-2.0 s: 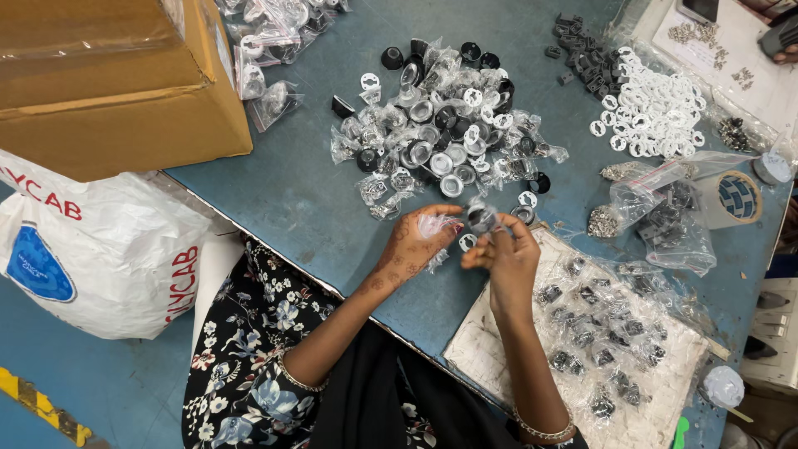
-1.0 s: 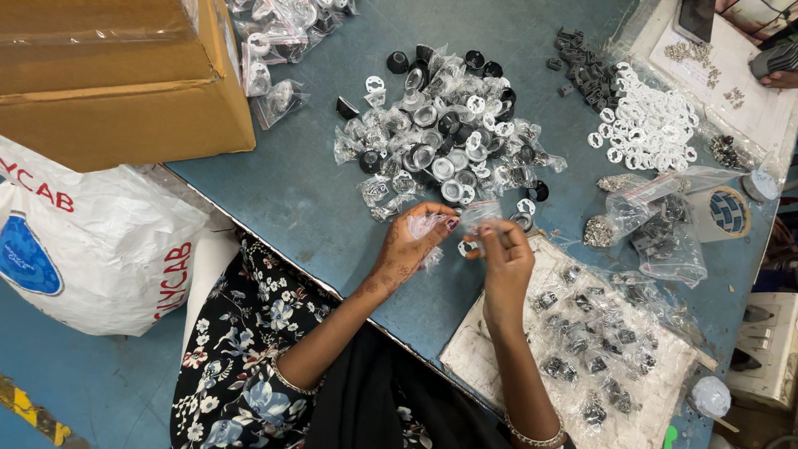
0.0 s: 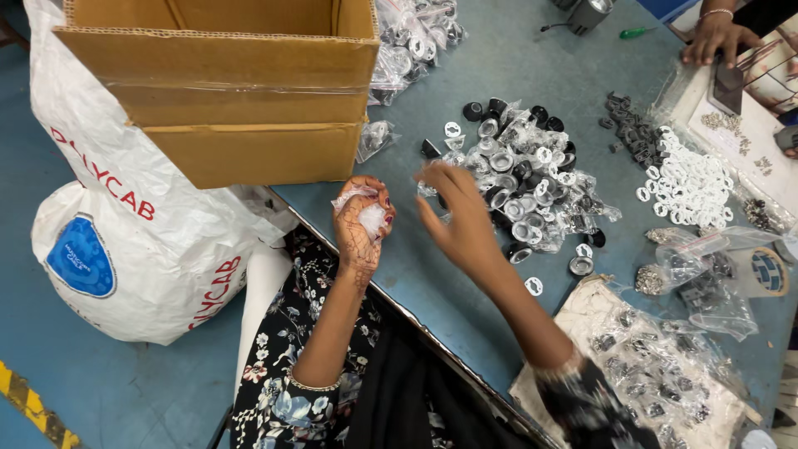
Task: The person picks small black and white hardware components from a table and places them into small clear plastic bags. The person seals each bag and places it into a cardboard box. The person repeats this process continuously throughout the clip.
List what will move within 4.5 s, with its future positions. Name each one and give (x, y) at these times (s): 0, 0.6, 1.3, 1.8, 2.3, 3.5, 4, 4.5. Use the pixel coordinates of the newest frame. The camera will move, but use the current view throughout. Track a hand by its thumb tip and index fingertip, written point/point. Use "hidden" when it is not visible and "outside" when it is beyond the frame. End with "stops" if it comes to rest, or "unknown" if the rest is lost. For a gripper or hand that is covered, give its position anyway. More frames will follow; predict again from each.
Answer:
bunch of empty clear plastic bags: (367, 213) (348, 200) (454, 280) (457, 283) (453, 283) (452, 275) (443, 271) (493, 242)
small clear zip bag: (374, 138) (420, 195) (474, 310) (476, 313) (475, 308) (468, 281) (471, 274) (526, 250)
left hand: (371, 197)/(373, 187) (384, 185)/(383, 178) (466, 297)/(459, 290) (475, 304)/(468, 297) (468, 304)/(461, 300) (470, 276)/(456, 262) (465, 273)/(460, 268) (516, 246)/(513, 246)
right hand: (422, 205)/(424, 179) (439, 192)/(436, 192) (491, 299)/(482, 297) (493, 301)/(483, 301) (493, 300)/(489, 292) (485, 299)/(487, 310) (510, 280)/(496, 277) (557, 266)/(548, 255)

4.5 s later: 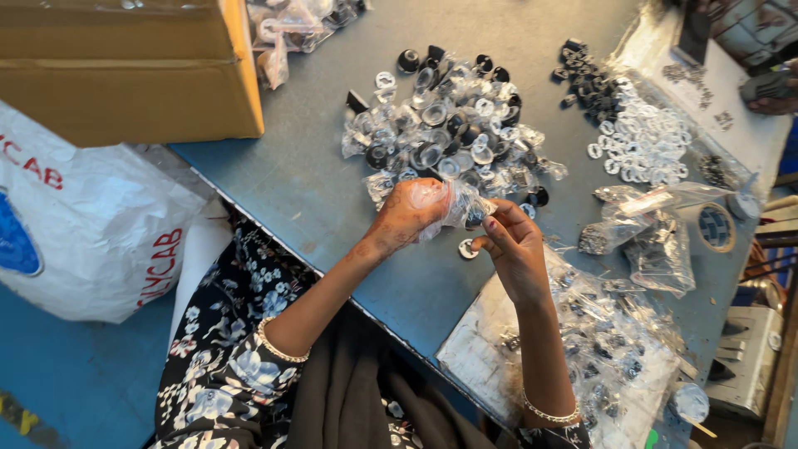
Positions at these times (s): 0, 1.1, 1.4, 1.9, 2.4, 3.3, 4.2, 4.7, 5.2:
bunch of empty clear plastic bags: (428, 200) (436, 202) (438, 201) (444, 211) (415, 193) (300, 161) (342, 210) (387, 242) (390, 257)
small clear zip bag: (469, 207) (496, 215) (504, 211) (490, 220) (435, 206) hidden hidden hidden hidden
small clear zip bag: hidden hidden hidden hidden hidden hidden (403, 224) (418, 255) (415, 247)
left hand: (451, 202)/(450, 203) (463, 202)/(458, 196) (464, 202)/(459, 197) (475, 217)/(485, 192) (430, 183)/(430, 179) (315, 154)/(315, 127) (380, 205)/(386, 185) (410, 256)/(396, 255) (419, 267)/(412, 268)
right hand: (492, 220)/(485, 209) (513, 209)/(527, 211) (523, 211)/(520, 202) (504, 223)/(510, 206) (450, 214)/(448, 192) (299, 68)/(282, 36) (423, 207)/(415, 201) (433, 251)/(444, 248) (428, 256)/(423, 265)

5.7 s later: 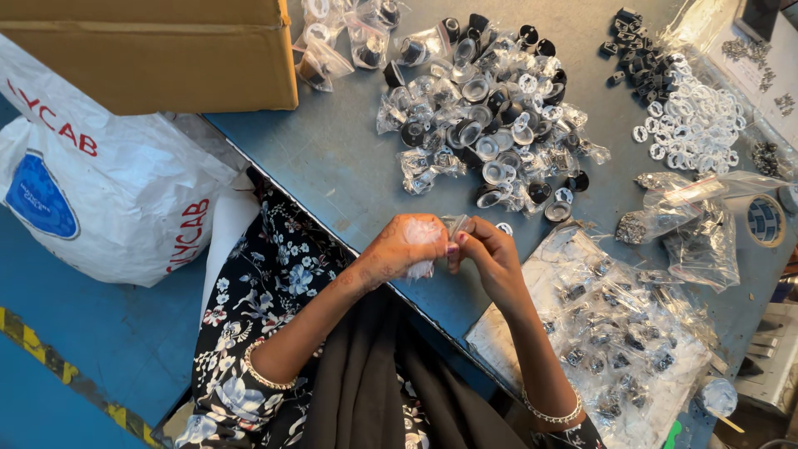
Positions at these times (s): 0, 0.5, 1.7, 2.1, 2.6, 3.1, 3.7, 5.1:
bunch of empty clear plastic bags: (421, 236) (429, 240) (418, 232) (405, 221) (441, 198) (451, 212) (453, 207) (316, 158)
small clear zip bag: (455, 229) (450, 227) (440, 230) (449, 223) (530, 203) (566, 183) (492, 210) hidden
small clear zip bag: (420, 47) (420, 47) (420, 47) (420, 47) (420, 47) (420, 47) (420, 47) (434, 140)
left hand: (450, 248)/(443, 248) (448, 247)/(439, 239) (433, 231)/(414, 217) (435, 224)/(430, 217) (471, 201)/(474, 193) (481, 215)/(480, 209) (491, 218)/(485, 198) (360, 146)/(343, 152)
right hand: (461, 235)/(455, 247) (460, 238)/(454, 251) (460, 249)/(462, 253) (470, 226)/(452, 202) (561, 201)/(553, 203) (573, 202)/(574, 198) (488, 220)/(502, 202) (474, 139)/(473, 132)

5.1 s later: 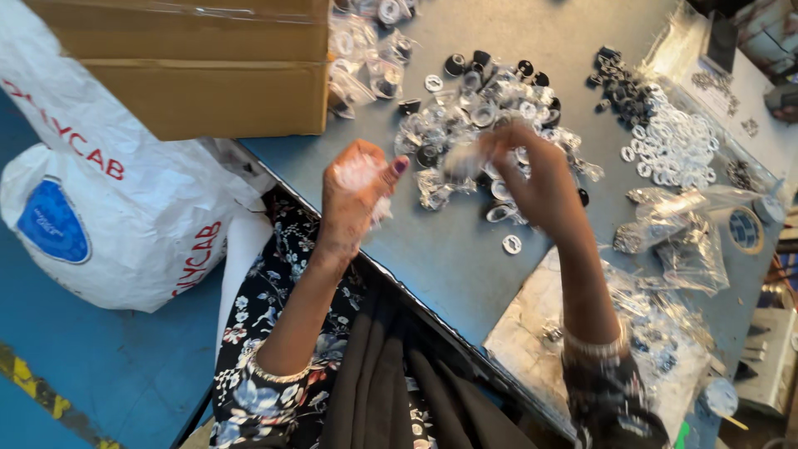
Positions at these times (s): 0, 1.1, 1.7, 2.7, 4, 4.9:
bunch of empty clear plastic bags: (360, 177) (454, 251) (448, 250) stops
small clear zip bag: (464, 160) (473, 240) (472, 239) (473, 240) (469, 244) (468, 246)
left hand: (400, 166)/(383, 172) (477, 258)/(467, 258) (475, 257)/(470, 255) (477, 256)/(467, 254) (470, 262)/(461, 255) (467, 265)/(458, 255)
right hand: (496, 159)/(495, 153) (481, 252)/(479, 256) (487, 247)/(480, 259) (484, 246)/(474, 260) (477, 257)/(467, 267) (479, 256)/(471, 267)

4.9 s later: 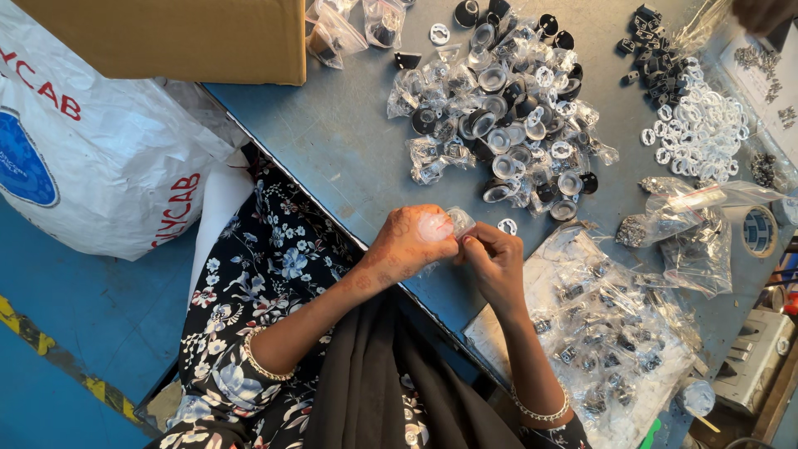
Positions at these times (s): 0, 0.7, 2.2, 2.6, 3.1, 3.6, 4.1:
bunch of empty clear plastic bags: (433, 227) (429, 223) (437, 211) stops
small clear zip bag: (459, 224) (453, 225) (550, 187) (572, 181) (562, 184) (574, 190) (571, 188)
left hand: (454, 247)/(445, 234) (447, 226)/(441, 210) (466, 228)/(473, 216) stops
right hand: (469, 238)/(459, 249) (476, 226)/(463, 235) (574, 202)/(563, 196) (579, 202)/(572, 189) (574, 203)/(573, 180) (573, 201)/(582, 204) (574, 198)/(566, 183)

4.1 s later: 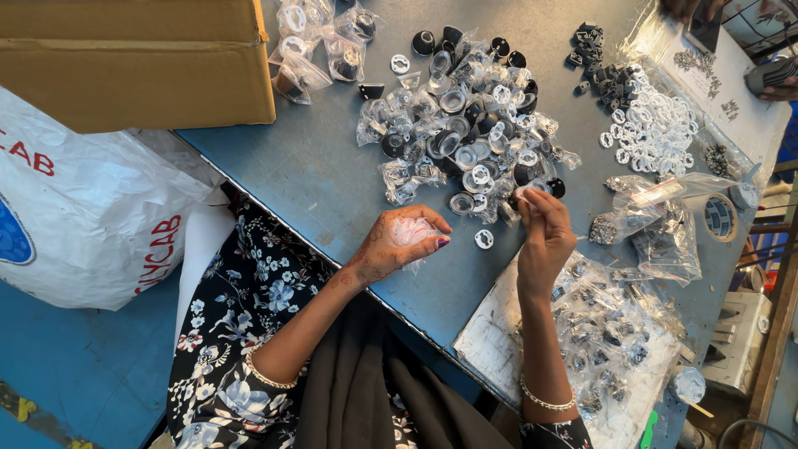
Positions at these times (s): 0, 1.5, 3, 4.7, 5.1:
bunch of empty clear plastic bags: (411, 232) outside outside hidden hidden
small clear zip bag: (297, 77) (297, 77) (297, 77) (297, 77) (287, 61)
left hand: (443, 245)/(444, 233) outside outside outside (319, 66)/(307, 39)
right hand: (535, 204)/(527, 191) (369, 241)/(364, 232) (353, 255)/(358, 242) (373, 244)/(367, 231) (378, 241)/(373, 225)

